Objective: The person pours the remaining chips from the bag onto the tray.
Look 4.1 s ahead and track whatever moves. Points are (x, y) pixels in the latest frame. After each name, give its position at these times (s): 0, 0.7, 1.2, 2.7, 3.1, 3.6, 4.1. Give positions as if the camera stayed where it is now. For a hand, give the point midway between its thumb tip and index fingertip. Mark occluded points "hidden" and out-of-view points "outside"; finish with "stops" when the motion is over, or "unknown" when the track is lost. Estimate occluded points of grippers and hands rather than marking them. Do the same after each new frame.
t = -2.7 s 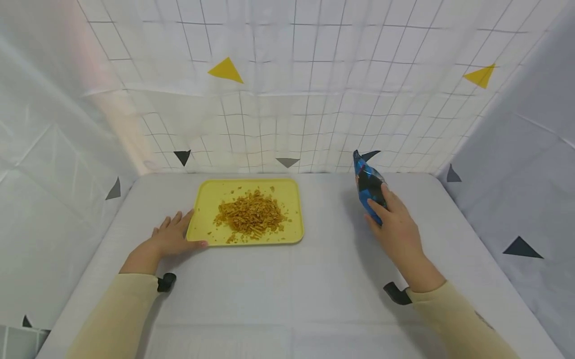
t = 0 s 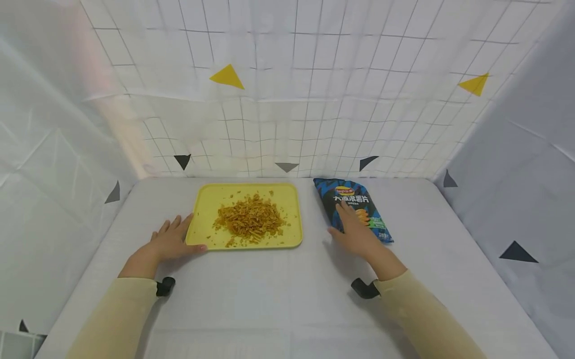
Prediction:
blue chip bag: (353, 210) (351, 210) (344, 211) stops
right hand: (339, 216) (341, 218) (332, 221) (330, 221) (335, 218) (355, 217) (384, 213)

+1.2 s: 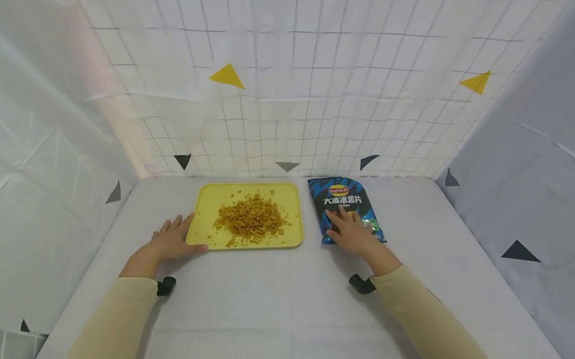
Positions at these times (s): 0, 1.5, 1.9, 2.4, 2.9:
right hand: (333, 220) (331, 220) (336, 217) (356, 216) (385, 213)

